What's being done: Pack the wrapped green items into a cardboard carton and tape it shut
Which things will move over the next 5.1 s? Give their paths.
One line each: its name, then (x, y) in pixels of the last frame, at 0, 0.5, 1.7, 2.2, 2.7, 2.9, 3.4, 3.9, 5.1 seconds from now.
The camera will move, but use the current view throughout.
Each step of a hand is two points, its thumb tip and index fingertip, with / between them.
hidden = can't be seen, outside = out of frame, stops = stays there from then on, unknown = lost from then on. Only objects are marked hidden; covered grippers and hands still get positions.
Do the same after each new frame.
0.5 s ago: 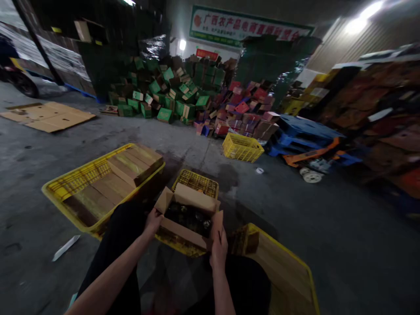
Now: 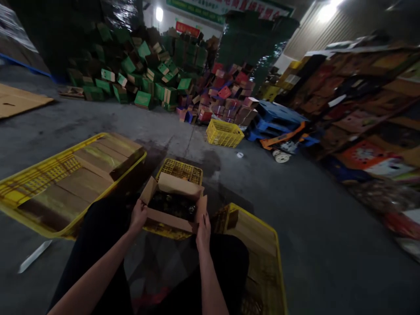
left hand: (146, 206)/(148, 203) (149, 208)/(152, 198) (150, 206)/(155, 199) (154, 201)/(155, 197) (155, 202)/(156, 197) (156, 203)/(156, 196) (157, 204)/(159, 199) (157, 205)/(159, 201) (157, 207)/(158, 203)

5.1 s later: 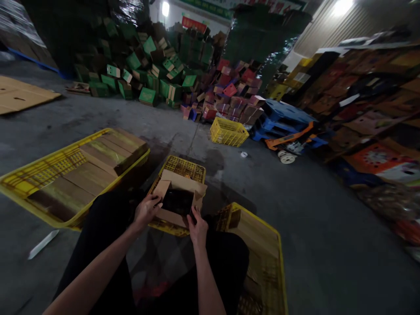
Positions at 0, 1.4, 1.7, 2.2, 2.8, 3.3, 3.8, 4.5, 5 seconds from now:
left hand: (160, 203)/(161, 200) (159, 205)/(163, 201) (159, 205)/(163, 201) (158, 201)/(162, 201) (158, 186)/(159, 194) (161, 191)/(157, 196) (158, 195)/(156, 189) stops
right hand: (190, 215)/(190, 206) (187, 214)/(187, 208) (186, 214)/(186, 209) (187, 231)/(187, 209) (194, 219)/(193, 208) (195, 212)/(200, 205) (195, 210)/(201, 204) (195, 209)/(202, 203) (194, 208)/(204, 199)

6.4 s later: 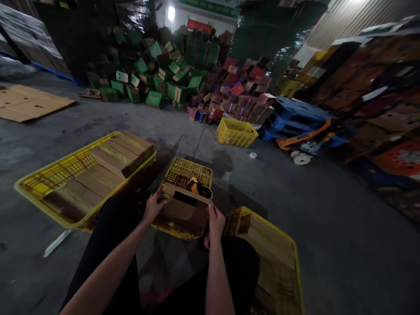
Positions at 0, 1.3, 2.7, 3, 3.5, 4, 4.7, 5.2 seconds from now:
right hand: (211, 205)/(210, 203) (208, 208)/(208, 206) (208, 213)/(206, 207) (208, 212)/(207, 208) (207, 211)/(207, 208) (201, 208)/(203, 203) stops

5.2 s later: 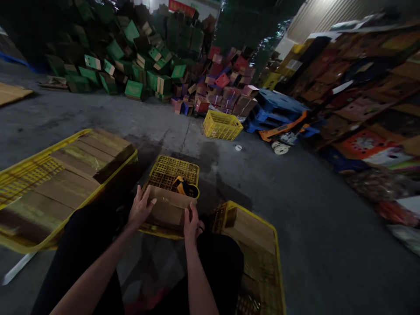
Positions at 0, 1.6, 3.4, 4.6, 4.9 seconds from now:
brown cardboard carton: (169, 209) (168, 213) (165, 228) (164, 225) (162, 223)
left hand: (154, 200)/(150, 188) (151, 206)/(148, 194) (146, 219)/(144, 206) (163, 240)/(165, 214) (164, 240)/(165, 213)
right hand: (188, 209)/(190, 204) (167, 230)/(163, 228) (142, 255)/(141, 255) (174, 223)/(185, 208) (168, 220)/(176, 206)

